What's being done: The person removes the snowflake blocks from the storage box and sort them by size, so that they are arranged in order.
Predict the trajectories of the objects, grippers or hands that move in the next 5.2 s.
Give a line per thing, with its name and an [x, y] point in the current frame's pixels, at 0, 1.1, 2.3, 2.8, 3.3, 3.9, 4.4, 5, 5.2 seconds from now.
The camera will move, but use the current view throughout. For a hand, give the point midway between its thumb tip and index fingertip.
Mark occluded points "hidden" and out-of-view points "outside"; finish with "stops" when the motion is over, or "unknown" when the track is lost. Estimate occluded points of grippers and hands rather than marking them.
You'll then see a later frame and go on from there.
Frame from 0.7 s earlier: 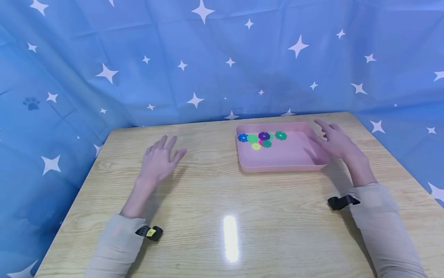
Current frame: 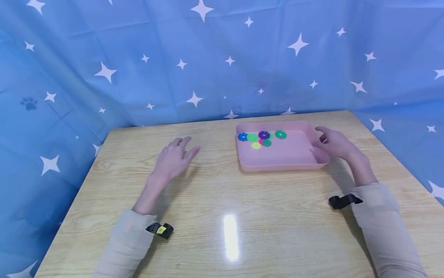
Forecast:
small yellow snowflake block: [256, 146] [256, 146] [256, 146] [254, 150] [255, 152] [256, 157] [256, 155] [249, 144] [238, 139]
left hand: [200, 142] [232, 142] [265, 146] [264, 148] [263, 154] [267, 157] [265, 153] [254, 140] [243, 135]
right hand: [320, 135] [319, 143] stops

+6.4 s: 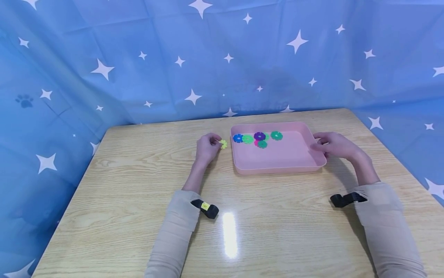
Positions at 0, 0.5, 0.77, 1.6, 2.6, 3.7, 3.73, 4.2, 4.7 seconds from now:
small green snowflake block: [262, 144] [262, 144] [262, 144] [262, 144] [264, 144] [264, 150] [264, 151] [265, 157] [263, 153]
left hand: [226, 142] [226, 143] [225, 142] [242, 134] [270, 147] [269, 145] [270, 145] [271, 151] [273, 153]

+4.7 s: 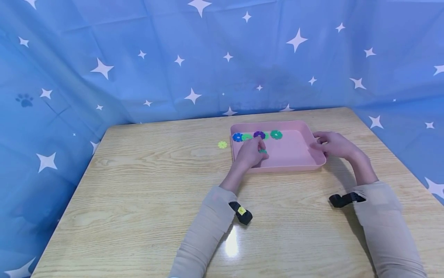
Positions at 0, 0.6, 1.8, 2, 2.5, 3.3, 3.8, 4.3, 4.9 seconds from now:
small green snowflake block: [263, 152] [266, 141] [223, 135] [216, 137] [212, 143] stops
left hand: [273, 152] [271, 138] [227, 132] [221, 135] [216, 140] [218, 143] [220, 140] [229, 136] [251, 137]

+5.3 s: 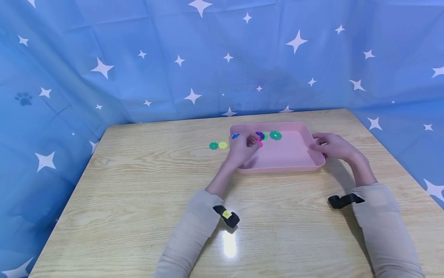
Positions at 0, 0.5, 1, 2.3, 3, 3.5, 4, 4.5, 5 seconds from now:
small pink snowflake block: [259, 144] [258, 145] [258, 149] [252, 136] [221, 134] [204, 143] [205, 145] stops
left hand: [265, 142] [267, 146] [265, 148] [258, 133] [225, 131] [208, 139] [208, 143] [208, 143] [218, 137]

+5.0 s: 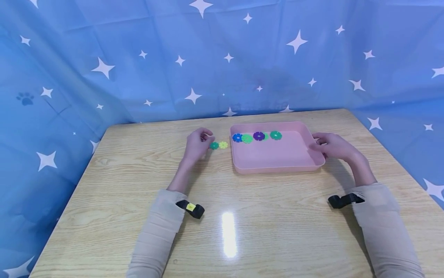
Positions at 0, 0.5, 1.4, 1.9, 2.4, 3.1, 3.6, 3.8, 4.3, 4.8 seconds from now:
small white snowflake block: hidden hidden hidden hidden hidden [281, 139] [280, 144] [278, 141] [273, 135] [265, 133]
large green snowflake block: [276, 135] [276, 135] [276, 135] [276, 135] [276, 137] [277, 146] [272, 149] stops
left hand: [219, 136] [247, 139] [273, 144] [280, 141] [283, 138] [286, 140] [287, 144] [285, 142] [280, 134] [270, 130]

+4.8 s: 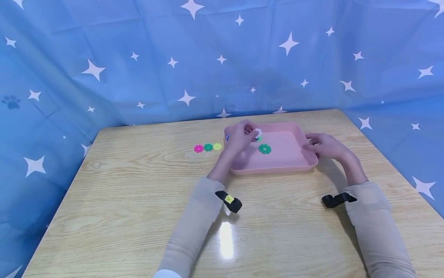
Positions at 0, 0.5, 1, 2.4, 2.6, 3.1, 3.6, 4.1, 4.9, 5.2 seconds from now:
small white snowflake block: [258, 134] [241, 131] [216, 135] [188, 148] stops
left hand: [263, 131] [245, 128] [219, 132] [192, 147] [192, 147] [191, 147] [194, 141] [216, 136] [255, 140] [265, 144]

